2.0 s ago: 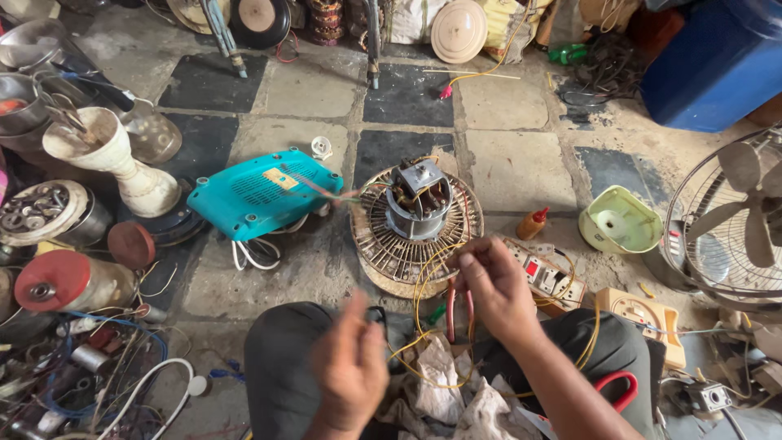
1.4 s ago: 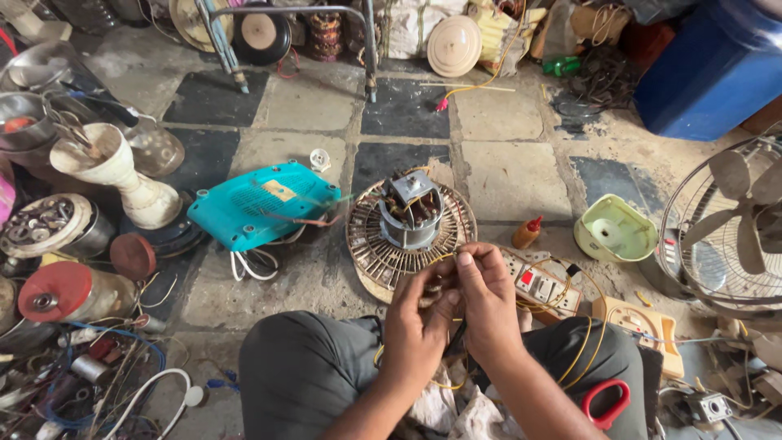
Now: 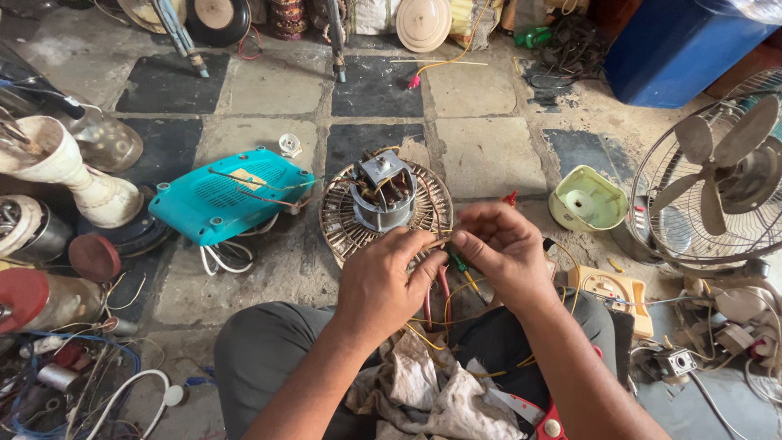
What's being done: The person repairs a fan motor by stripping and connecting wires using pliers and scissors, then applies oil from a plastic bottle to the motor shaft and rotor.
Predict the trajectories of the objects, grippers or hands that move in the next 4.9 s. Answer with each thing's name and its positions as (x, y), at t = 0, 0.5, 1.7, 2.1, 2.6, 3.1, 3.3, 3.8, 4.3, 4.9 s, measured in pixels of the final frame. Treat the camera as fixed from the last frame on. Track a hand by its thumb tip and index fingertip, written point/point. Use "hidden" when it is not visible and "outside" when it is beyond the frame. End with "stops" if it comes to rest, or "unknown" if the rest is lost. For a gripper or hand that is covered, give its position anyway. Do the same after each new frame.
metal electric motor: (382, 192) (382, 192) (382, 192) (382, 192) (382, 192) (390, 190) (388, 179) (354, 178) (385, 170) (378, 197)
yellow test lead with short black tip: (441, 241) (437, 245) (429, 267) (436, 255) (459, 233) (478, 170) (443, 163) (437, 154) (425, 177) (437, 201)
left hand: (441, 255)/(431, 239) (426, 253)/(420, 243) (410, 268)/(406, 266) (434, 299)/(426, 286) (466, 246)/(461, 239) (415, 225)/(356, 191) (418, 204)/(367, 177) (369, 200)/(338, 180) (414, 193)/(359, 164) (322, 231)/(328, 234)
right hand: (460, 241)/(464, 220) (451, 242)/(453, 258) (439, 272)/(438, 272) (464, 293)/(459, 275) (457, 294)/(458, 267) (482, 173)/(483, 171) (447, 167)/(448, 162) (436, 154)/(437, 149) (423, 181)/(420, 171) (443, 198)/(439, 188)

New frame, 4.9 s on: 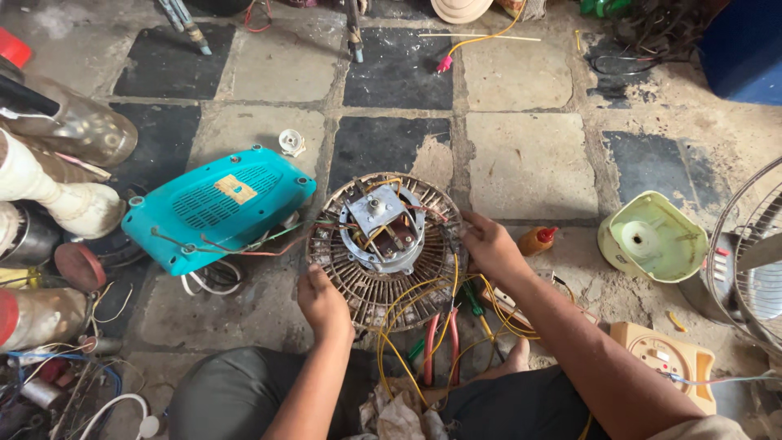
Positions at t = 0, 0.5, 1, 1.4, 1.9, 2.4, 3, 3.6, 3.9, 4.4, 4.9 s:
metal electric motor: (382, 227) (386, 189) (379, 170) (378, 185) (377, 192) (367, 206) stops
round dirty white fan grille: (385, 254) (388, 223) stops
yellow test lead with short black tip: (457, 232) (444, 227) (447, 203) (451, 200) (456, 225) (404, 255) stops
yellow test lead with long black and tan probe: hidden (371, 326) (371, 326) (371, 326) (371, 326) (375, 348) (355, 340) (318, 317) (90, 320) (118, 358) (164, 357)
left hand: (314, 265)/(323, 265) (314, 212)/(324, 216) (409, 208)/(347, 154) (414, 217)/(337, 179) (392, 239)/(325, 179) (364, 381)/(353, 371) (326, 377)/(329, 365) (334, 324)/(313, 315) (109, 345)/(88, 337) (96, 386)/(134, 377) (150, 376)/(175, 360)
right hand: (463, 233)/(462, 216) (461, 220)/(464, 202) (454, 236)/(453, 208) (467, 220)/(459, 196) (466, 229)/(470, 198) outside outside outside (633, 365)/(632, 351) (579, 279)/(575, 261) (584, 280)/(572, 275)

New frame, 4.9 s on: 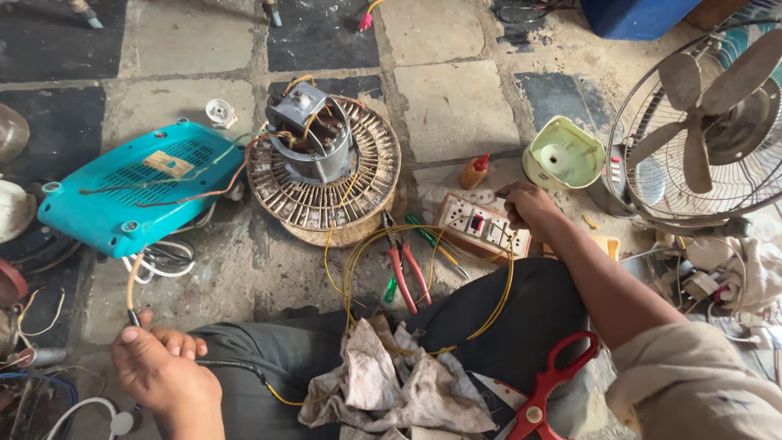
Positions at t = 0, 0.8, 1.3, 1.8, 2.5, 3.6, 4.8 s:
yellow test lead with long black and tan probe: (133, 315) (168, 311) (244, 195) (244, 183) (247, 178) (279, 222) (233, 189)
left hand: (124, 331)/(146, 319) (167, 332)/(165, 321) (238, 213)/(235, 204) (238, 199)/(235, 190) (243, 191)/(240, 182) (283, 228)/(274, 218) (231, 203)/(225, 190)
right hand: (504, 192)/(496, 192) (471, 206)/(476, 198) (456, 212)/(464, 206) stops

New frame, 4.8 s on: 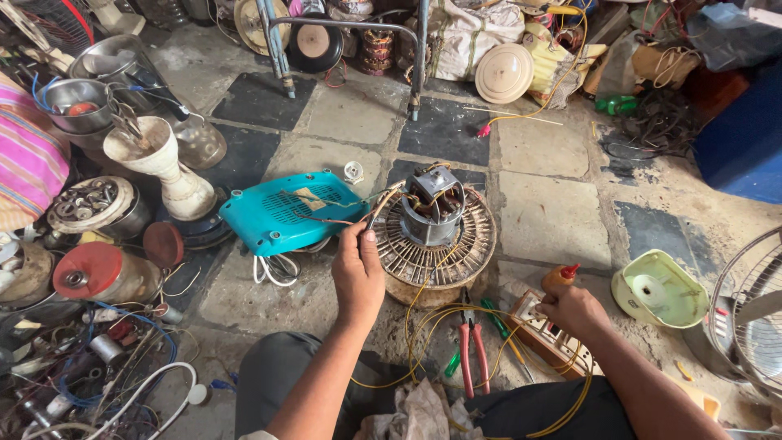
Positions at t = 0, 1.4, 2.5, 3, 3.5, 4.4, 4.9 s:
yellow test lead with long black and tan probe: (368, 225) (369, 221) (260, 256) (265, 260) (249, 295) (379, 240) (381, 242)
left hand: (370, 234)/(367, 224) (369, 232)/(368, 222) (260, 268)/(258, 258) (264, 267)/(263, 257) (254, 299)/(258, 299) (403, 240)/(391, 235) (406, 243)/(393, 236)
right hand: (537, 308)/(547, 304) (541, 308)/(546, 312) (535, 311)/(542, 307) (534, 309)/(541, 303) (546, 298)/(555, 291) (470, 234)/(486, 213) (461, 237)/(485, 213)

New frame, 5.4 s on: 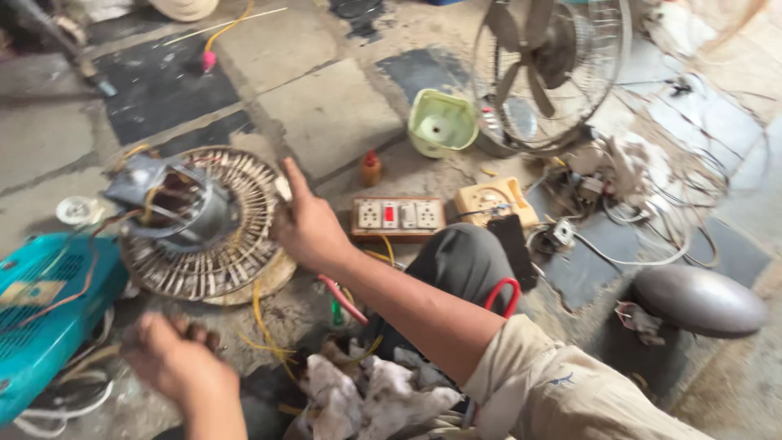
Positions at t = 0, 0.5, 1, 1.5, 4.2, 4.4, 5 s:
yellow test lead with long black and tan probe: (132, 339) hidden hidden hidden (142, 332) (159, 333) (189, 272)
small electric plug with cord: (283, 188) (515, 157) (502, 208) (503, 206) hidden hidden hidden
left hand: (153, 318)/(149, 324) (138, 361)/(145, 355) (95, 393)/(108, 381) outside/(65, 426) outside unknown
right hand: (283, 208)/(286, 161) (518, 163)/(519, 160) (502, 202)/(503, 202) (503, 205)/(504, 214) (161, 374)/(160, 363) (155, 384)/(154, 373) (204, 307)/(202, 304)

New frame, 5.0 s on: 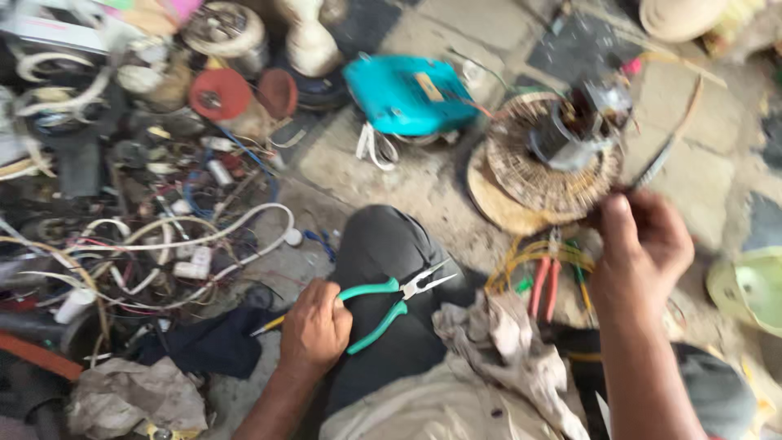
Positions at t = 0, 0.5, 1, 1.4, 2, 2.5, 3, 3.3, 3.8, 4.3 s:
yellow test lead with long black and tan probe: (648, 175) (443, 193) (387, 141) (357, 53) (406, 133) (440, 132) (435, 149) (423, 155) (455, 160) (409, 154)
teal-handled long-nose pliers: (393, 297) (418, 320) (401, 312) (536, 296) (647, 221) (622, 222) (616, 209) (637, 190) (626, 172) (622, 183)
left hand: (332, 303)/(331, 297) (450, 230)/(450, 212) (402, 164)/(404, 158) (375, 94)/(378, 82) (415, 159)/(418, 150) (451, 158)/(444, 138) (444, 176)/(442, 155) (432, 181)/(429, 165) (458, 182)/(457, 173) (418, 168)/(424, 163)
right hand: (619, 200)/(615, 197) (439, 220)/(451, 203) (399, 340)/(422, 337) (523, 341)/(504, 315) (611, 250)/(604, 238) (595, 255)/(586, 240) (579, 235)/(577, 222) (605, 213)/(604, 197) (599, 193)/(600, 187) (603, 201)/(602, 212)

